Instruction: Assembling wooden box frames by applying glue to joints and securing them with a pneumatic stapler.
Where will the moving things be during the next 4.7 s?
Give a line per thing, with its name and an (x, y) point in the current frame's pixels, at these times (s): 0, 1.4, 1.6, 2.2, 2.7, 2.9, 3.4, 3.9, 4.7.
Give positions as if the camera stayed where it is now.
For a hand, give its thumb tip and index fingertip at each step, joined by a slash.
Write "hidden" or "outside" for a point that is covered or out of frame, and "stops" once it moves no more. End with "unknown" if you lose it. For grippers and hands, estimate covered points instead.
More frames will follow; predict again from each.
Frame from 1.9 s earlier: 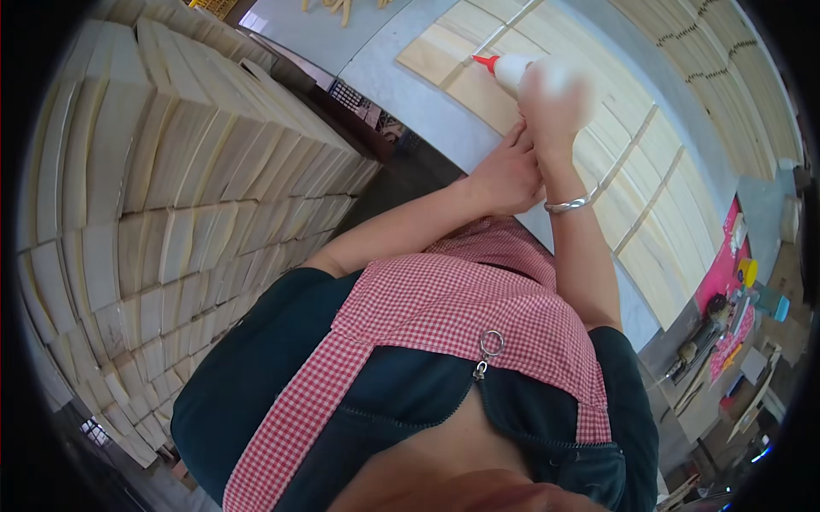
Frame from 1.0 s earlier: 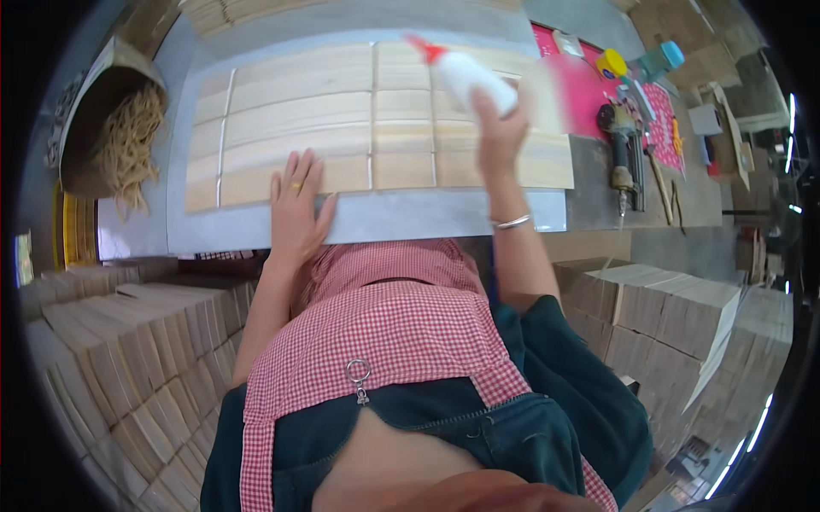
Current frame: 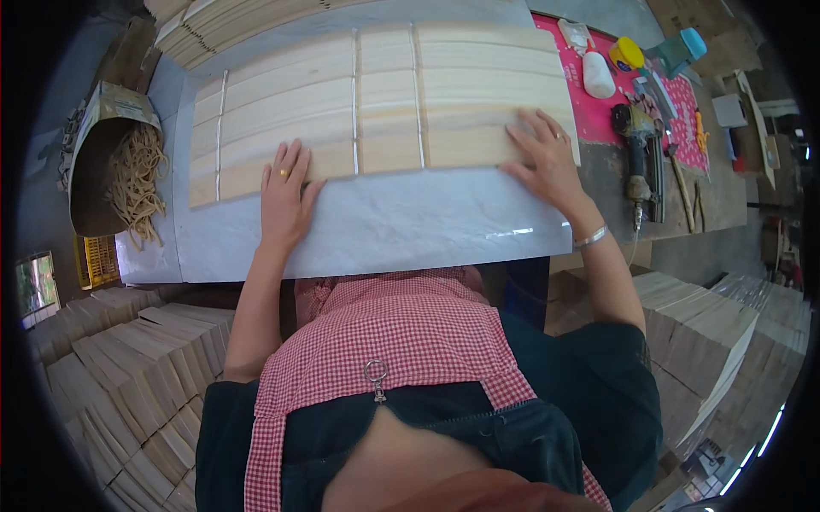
grooved wooden frame strip: (388, 154) (364, 126) (360, 142) (378, 155) (387, 173) (389, 175) (375, 202) (377, 178) (382, 158)
set of flat grooved wooden strips: (387, 83) (376, 61) stops
tan rubber band: hidden hidden hidden hidden hidden hidden (165, 151) (247, 146) (306, 211)
left hand: (318, 183)/(309, 149) (264, 204)/(264, 174) (275, 189)/(274, 171) (295, 233)/(273, 184) (304, 252)/(269, 189) (304, 251)/(269, 191) (311, 258)/(276, 192) (304, 257)/(271, 192) (308, 246)/(268, 189)
right hand: (506, 166)/(510, 130) (415, 185)/(409, 173) (375, 208)/(376, 195) (371, 218)/(373, 206) (308, 259)/(279, 261) (312, 258)/(284, 260) (181, 165)/(177, 159) (221, 135)/(231, 134) (309, 284)/(314, 278)

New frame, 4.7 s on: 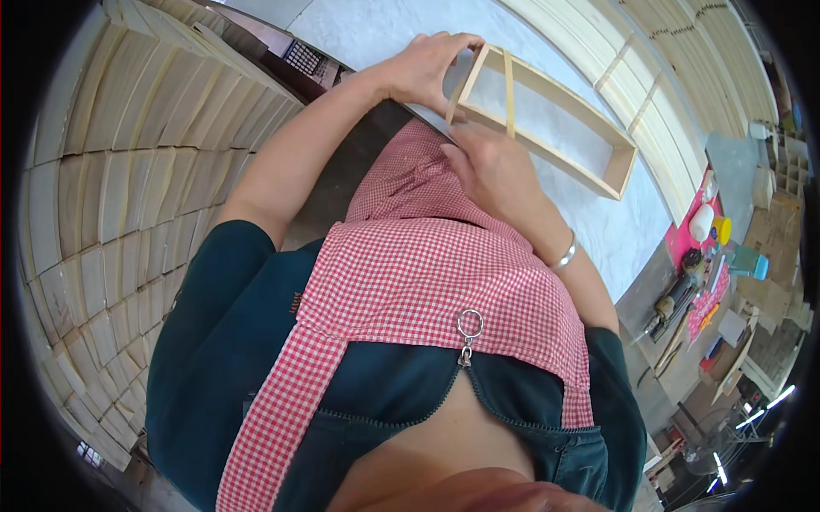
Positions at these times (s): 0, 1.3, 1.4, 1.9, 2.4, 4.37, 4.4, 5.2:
white glue bottle with red nozzle: (702, 221) (702, 221) (702, 221) (702, 221) (706, 217) (557, 94) (558, 92) (619, 146)
tan rubber band: (509, 96) (526, 147) (522, 145) hidden hidden hidden hidden hidden
left hand: (455, 118)/(480, 46) (444, 97)/(446, 88) (439, 92)/(442, 84) (445, 90)/(449, 79) (434, 85)/(437, 73) (367, 85)/(376, 107) (367, 84)/(375, 108) (357, 76)/(363, 110)
right hand: (458, 148)/(462, 147) (607, 183)/(620, 157) (605, 182)/(618, 158) (599, 198)/(609, 177) (697, 209)/(710, 223) (548, 99)/(587, 81) (549, 96)/(588, 79) (613, 147)/(646, 144)

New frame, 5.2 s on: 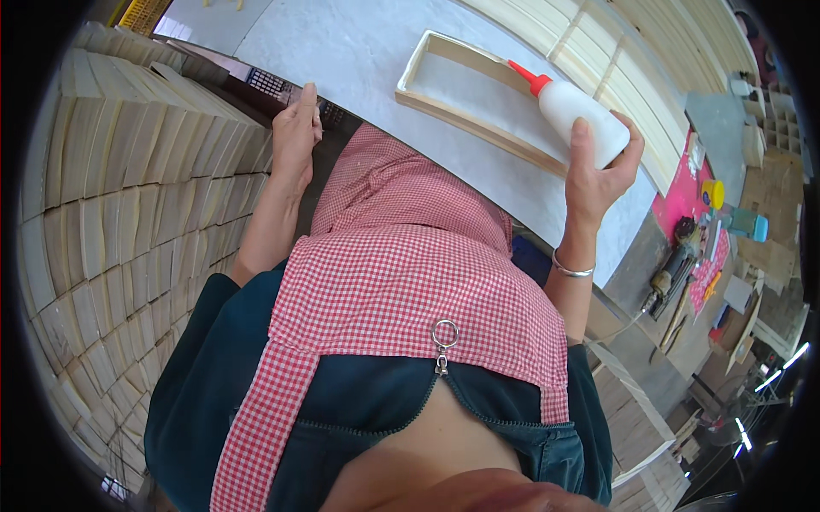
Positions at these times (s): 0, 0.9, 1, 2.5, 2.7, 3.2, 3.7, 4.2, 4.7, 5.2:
white glue bottle with red nozzle: (579, 119) (621, 157) (630, 167) (489, 130) (519, 148) (596, 210) (608, 222) (619, 232) (694, 190) (690, 190)
left hand: (307, 88)/(317, 121) (320, 88)/(332, 107) (316, 87)/(328, 105) (304, 104)/(321, 123) (312, 103)/(327, 118) (330, 107)/(339, 118) (338, 105)/(345, 116) (328, 102)/(337, 112) (341, 105)/(339, 93) (504, 143)/(516, 129)
right hand: (575, 121)/(614, 114) (617, 158)/(651, 156) (626, 167)/(657, 166) (482, 137)/(528, 107) (508, 150)/(557, 125) (594, 210)/(628, 201) unknown

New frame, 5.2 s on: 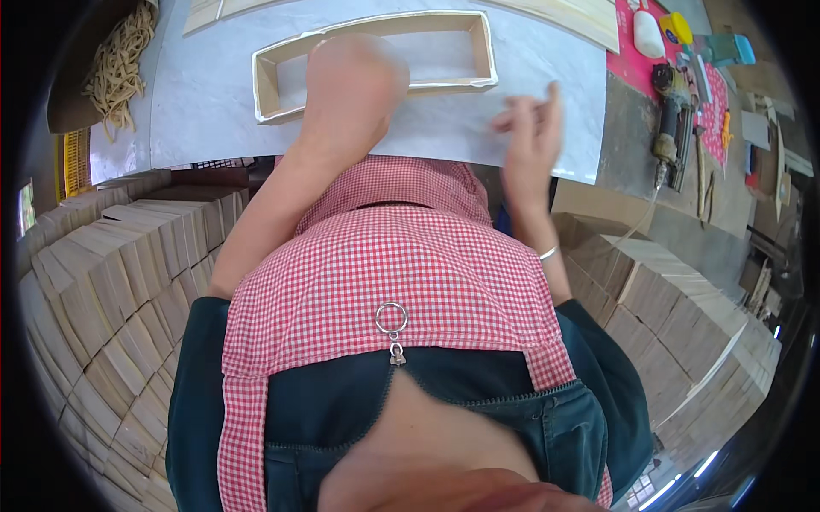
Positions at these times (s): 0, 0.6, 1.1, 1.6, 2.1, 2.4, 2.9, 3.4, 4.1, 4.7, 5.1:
thin rectangular wooden board: hidden hidden hidden hidden hidden hidden hidden hidden (712, 376) (434, 28) (345, 47)
left hand: (391, 94)/(394, 74) (399, 82)/(399, 76) (389, 93)/(392, 85) (358, 121)/(362, 112) (342, 124)/(347, 113) (345, 116)/(346, 106) (364, 113)/(367, 101) (365, 106)/(366, 96) (365, 111)/(369, 90) (330, 41)/(348, 23) (243, 73)/(257, 54)
right hand: (527, 101)/(554, 81) (456, 123)/(459, 83) (506, 77)/(476, 59) (682, 73)/(686, 82) (684, 83)/(688, 86) (684, 92)/(689, 111) (648, 136)/(659, 147) (759, 263)/(755, 277) (718, 369)/(707, 390) (499, 93)/outside (455, 73)/outside

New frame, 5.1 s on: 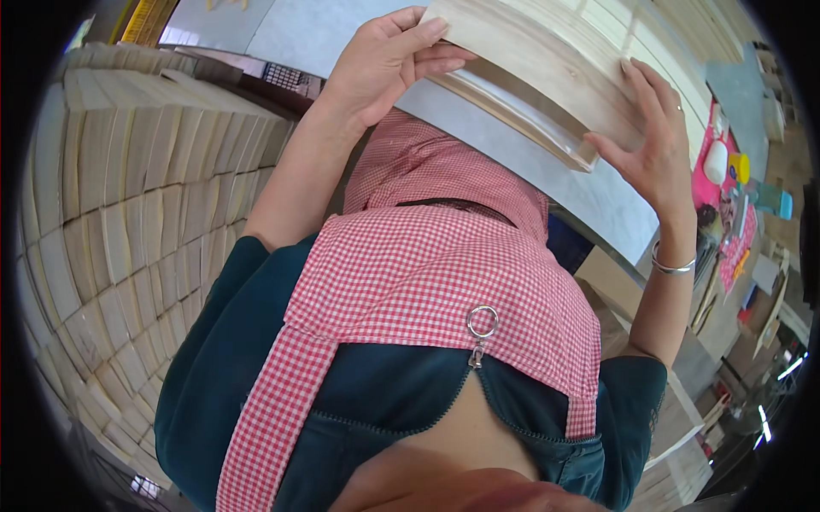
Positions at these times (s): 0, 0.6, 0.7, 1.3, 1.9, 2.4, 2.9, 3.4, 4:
thin rectangular wooden board: (538, 64) (507, 73) (500, 70) (491, 77) (511, 82) (546, 81) (550, 93) (546, 88) (540, 89)
left hand: (444, 22)/(453, 14) (400, 64)/(394, 48) (401, 62)/(395, 48) (402, 59)/(396, 47) (396, 58)/(389, 46) (421, 66)/(412, 58) (431, 84)/(414, 75) (587, 149)/(594, 115) (586, 149)/(590, 118)
right hand: (595, 132)/(620, 66) (564, 129)/(580, 70) (561, 131)/(578, 73) (551, 125)/(565, 74) (600, 182)/(607, 175) (618, 169)/(619, 166) (631, 170)/(631, 165) (633, 117)/(632, 118) (633, 116)/(632, 118)

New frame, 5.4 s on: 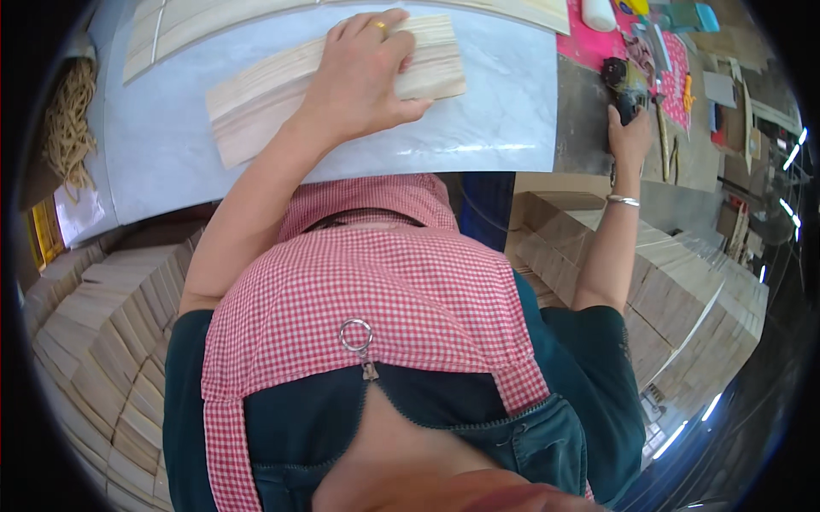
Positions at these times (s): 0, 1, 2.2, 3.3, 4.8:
grooved wooden frame strip: (331, 107) (331, 107) hidden hidden (393, 98)
thin rectangular wooden board: (331, 84) (334, 80) (334, 84) (328, 89) (380, 58)
pneumatic stapler: (628, 96) (552, 137) (538, 82) (537, 26) (434, 141)
left hand: (415, 96)/(398, 64) (448, 96)/(426, 64) (444, 87)/(429, 50) (356, 96)/(348, 45) (321, 132)/(304, 80)
right hand: (615, 103)/(631, 108) (548, 165)/(559, 173) (534, 114)/(550, 134) (534, 56)/(555, 74) (445, 166)/(469, 167)

